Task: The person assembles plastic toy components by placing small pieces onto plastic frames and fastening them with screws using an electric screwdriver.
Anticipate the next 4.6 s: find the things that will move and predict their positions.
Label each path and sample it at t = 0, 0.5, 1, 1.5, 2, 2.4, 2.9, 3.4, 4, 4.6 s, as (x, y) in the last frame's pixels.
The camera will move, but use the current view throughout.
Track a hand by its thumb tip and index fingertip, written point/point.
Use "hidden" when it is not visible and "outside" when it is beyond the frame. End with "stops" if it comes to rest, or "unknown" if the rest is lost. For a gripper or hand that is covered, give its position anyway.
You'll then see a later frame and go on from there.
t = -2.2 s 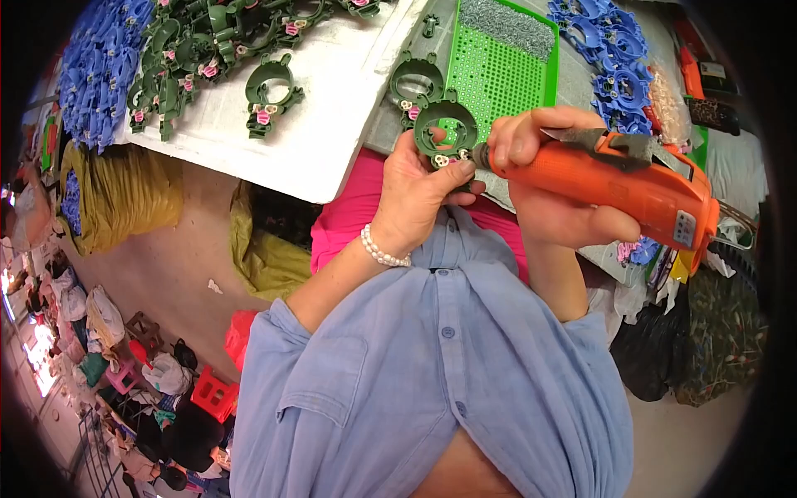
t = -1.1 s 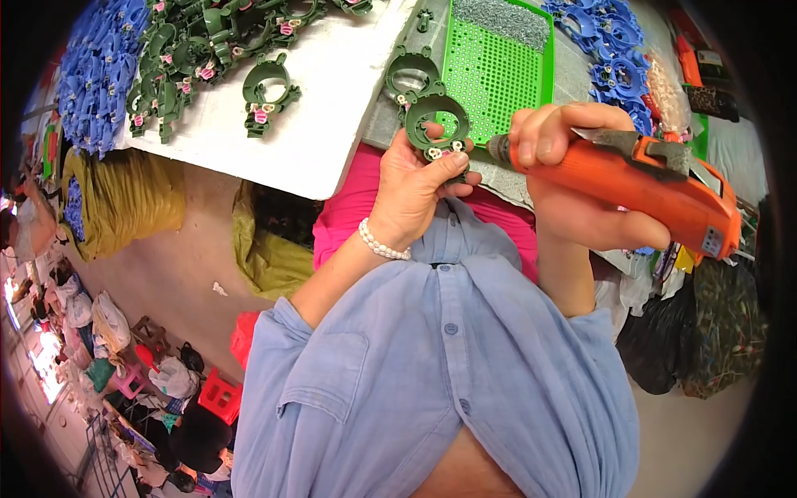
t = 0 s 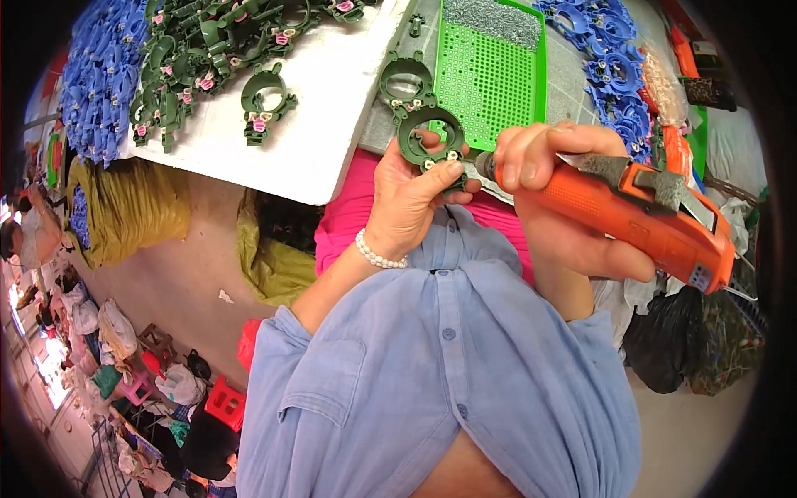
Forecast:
orange electric screwdriver: (613, 212) (599, 197) (589, 229) (618, 207) (615, 145) (589, 130) (584, 129) (597, 132) (614, 220) (590, 221)
dark green ring toy frame: (431, 141) (436, 142) (439, 143) (437, 136) (433, 137) (439, 138) (440, 145) (444, 147) (463, 150) (458, 144)
left hand: (458, 164)/(437, 137) (460, 163)/(437, 140) (462, 160)/(436, 140) (461, 158)/(435, 136) (443, 154)/(430, 123) (454, 172)/(439, 128) (457, 174)/(442, 133) (458, 176)/(444, 136) (474, 179)/(458, 145) (478, 167)/(454, 142)
right hand: (657, 301)/(566, 131) (634, 278)/(539, 121) (596, 323)/(520, 156) (653, 310)/(576, 136) (635, 182)/(562, 98) (607, 162)/(537, 88) (600, 161)/(535, 89) (617, 165)/(544, 90) (654, 319)/(574, 148) (631, 318)/(550, 153)

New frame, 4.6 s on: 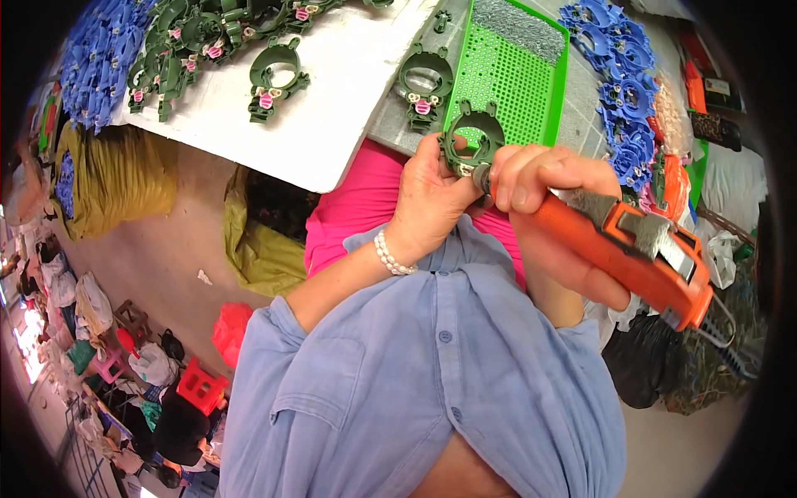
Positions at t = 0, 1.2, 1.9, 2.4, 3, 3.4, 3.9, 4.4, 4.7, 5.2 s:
orange electric screwdriver: (606, 243) (623, 156) (620, 153) (629, 163) (626, 160) (625, 150) (624, 141) (599, 132) (594, 132) (593, 133)
dark green ring toy frame: (472, 147) (306, 218) hidden hidden hidden hidden hidden hidden hidden hidden
dark green ring toy frame: (275, 76) (275, 76) (275, 76) (274, 74) (292, 85) (288, 93) (356, 109) (434, 140) stops
left hand: (490, 172)/(467, 144) (312, 218)/(305, 210) (238, 201)/(219, 197) (281, 96)/(256, 69) (297, 112)/(266, 71) (296, 106)/(299, 85) (371, 134)/(362, 93) (441, 175)/(431, 120) (440, 173)/(431, 128) (442, 173)/(431, 128)
right hand: (631, 337)/(581, 173) (683, 218)/(595, 94) (660, 202)/(585, 100) (656, 212)/(590, 110) (647, 197)/(583, 109) (645, 179)/(580, 100) (641, 170)/(576, 95) (612, 168)/(550, 91) (608, 168)/(546, 92) (606, 165)/(546, 91)

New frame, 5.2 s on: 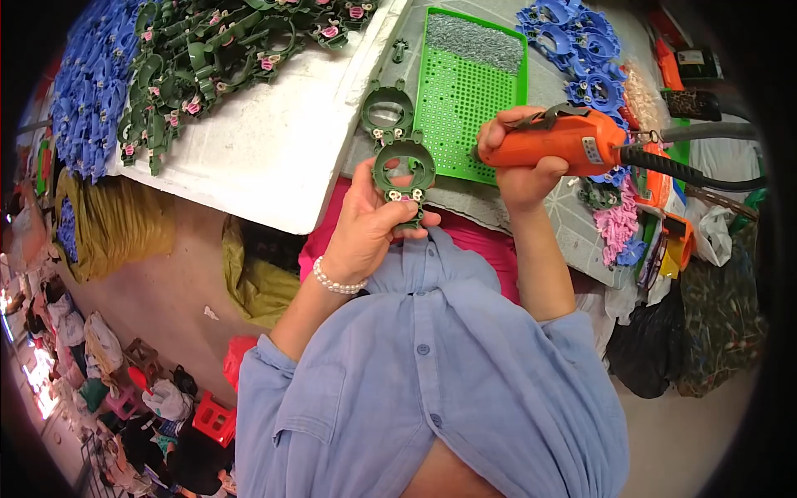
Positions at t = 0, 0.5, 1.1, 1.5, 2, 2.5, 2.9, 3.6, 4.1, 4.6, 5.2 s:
orange electric screwdriver: (552, 142) (574, 154) (562, 221) (549, 216) (572, 229) (567, 168) (554, 162) (597, 241) (552, 254) (536, 260) (590, 216)
dark green ring toy frame: (403, 174) (409, 176) (423, 172) (422, 171) (438, 170) (421, 175) (424, 175) (440, 177) (447, 175) (445, 173) (193, 233)
left hand: (412, 203)/(400, 160) (417, 204)/(402, 163) (424, 199)/(409, 163) (424, 200)/(406, 163) (436, 201)/(416, 161) (426, 204)/(408, 164) (426, 206)/(411, 164) (436, 207)/(419, 168) (442, 209)/(420, 171) (438, 205)/(415, 171) (205, 252)/(181, 236)
right hand: (566, 173)/(503, 107) (600, 196)/(521, 108) (613, 296)/(504, 157) (585, 296)/(486, 160) (617, 312)/(527, 170) (596, 215)/(520, 127) (580, 198)/(508, 123) (642, 327)/(580, 174) (601, 332)/(496, 192) (593, 349)/(505, 206) (653, 290)/(573, 158)

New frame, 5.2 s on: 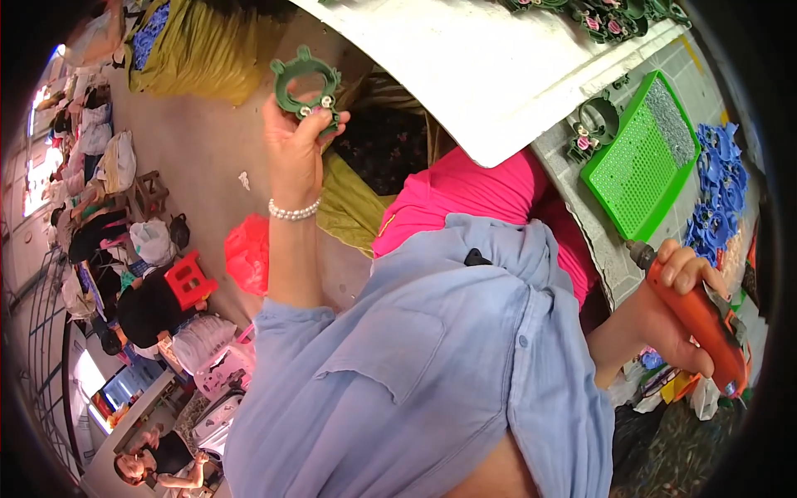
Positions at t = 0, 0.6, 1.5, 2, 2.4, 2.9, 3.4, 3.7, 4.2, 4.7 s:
orange electric screwdriver: (697, 317) (697, 301) (700, 293) (697, 294) (696, 284) (703, 289) (701, 260) (692, 246) (691, 239) (692, 239)
dark green ring toy frame: (306, 90) (362, 137) hidden hidden hidden hidden hidden hidden hidden hidden
dark green ring toy frame: hidden hidden hidden hidden (477, 39) (475, 36) (510, 51) (506, 38) (568, 114) (582, 143)
left hand: (331, 112)/(308, 82) (378, 149)/(358, 143) outside outside (456, 8)/(444, 9) (480, 53)/(430, 49) (511, 71)/(491, 31) (522, 61)/(505, 13) (573, 134)/(575, 110) (590, 177)/(588, 136)
right hand: (696, 392)/(716, 276) (702, 366)/(703, 248) (697, 331)/(689, 235) (695, 329)/(685, 237) (697, 321)/(684, 227) (704, 324)/(692, 230) (701, 292)/(684, 202) (693, 277)/(678, 191) (692, 267)/(676, 185) (693, 265)/(674, 186)

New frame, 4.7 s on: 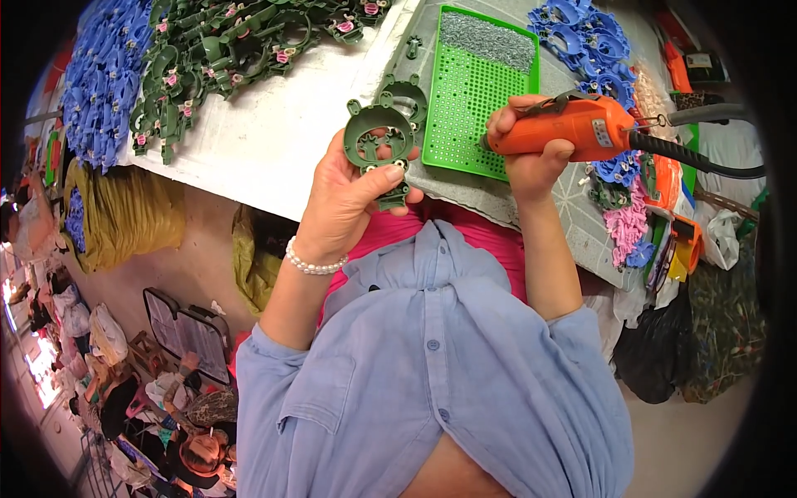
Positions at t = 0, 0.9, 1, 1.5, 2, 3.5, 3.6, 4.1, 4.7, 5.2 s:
orange electric screwdriver: (562, 129) (621, 217) (610, 223) (579, 210) (604, 213) (572, 122) (587, 135) (574, 224) (554, 225) (612, 177)
dark green ring toy frame: (379, 144) (420, 162) (422, 163) (426, 165) (420, 158) (428, 165) (431, 165) (436, 168) (433, 164) (204, 183)
left hand: (399, 168)/(387, 131) (437, 191)/(421, 148) (442, 193)/(422, 148) (445, 195)/(427, 152) (441, 187)/(420, 147) (445, 194)/(425, 150) (445, 192)/(429, 150) (452, 194)/(434, 153) (458, 190)/(430, 149) (245, 205)/(193, 173)
right hand: (574, 154)/(514, 97) (655, 305)/(582, 139) (652, 312)/(572, 148) (624, 286)/(514, 151) (640, 293)/(554, 141) (599, 152)/(525, 82) (623, 182)/(539, 86) (625, 302)/(516, 155) (603, 306)/(499, 170) (678, 244)/(600, 125)

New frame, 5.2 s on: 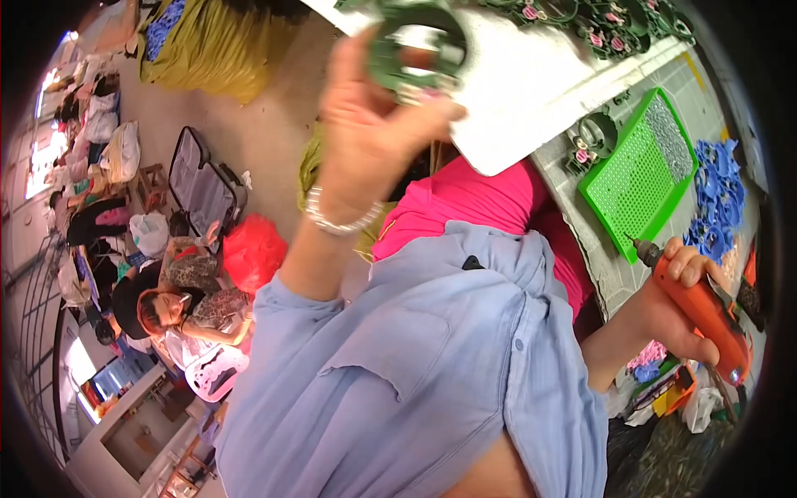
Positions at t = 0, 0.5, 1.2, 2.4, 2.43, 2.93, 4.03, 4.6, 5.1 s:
orange electric screwdriver: (700, 309) (696, 275) (694, 275) (690, 275) (690, 274) (696, 271) (695, 279) stops
dark green ring toy frame: (418, 52) (391, 158) hidden hidden hidden hidden hidden hidden hidden
dark green ring toy frame: hidden hidden hidden outside outside (487, 43) (501, 69) (505, 67) (528, 78)
left hand: (453, 107)/(407, 34) (402, 165)/(394, 155) (357, 135)/(346, 127) outside outside (491, 66)/(480, 18) (490, 86)/(476, 65) (493, 89)/(490, 56) (532, 101)/(540, 76)
right hand: (704, 381)/(717, 273) (709, 333)/(697, 225) (702, 315)/(689, 223) (691, 300)/(679, 228) (691, 300)/(679, 228) (699, 300)/(684, 217) (697, 306)/(684, 225) stops

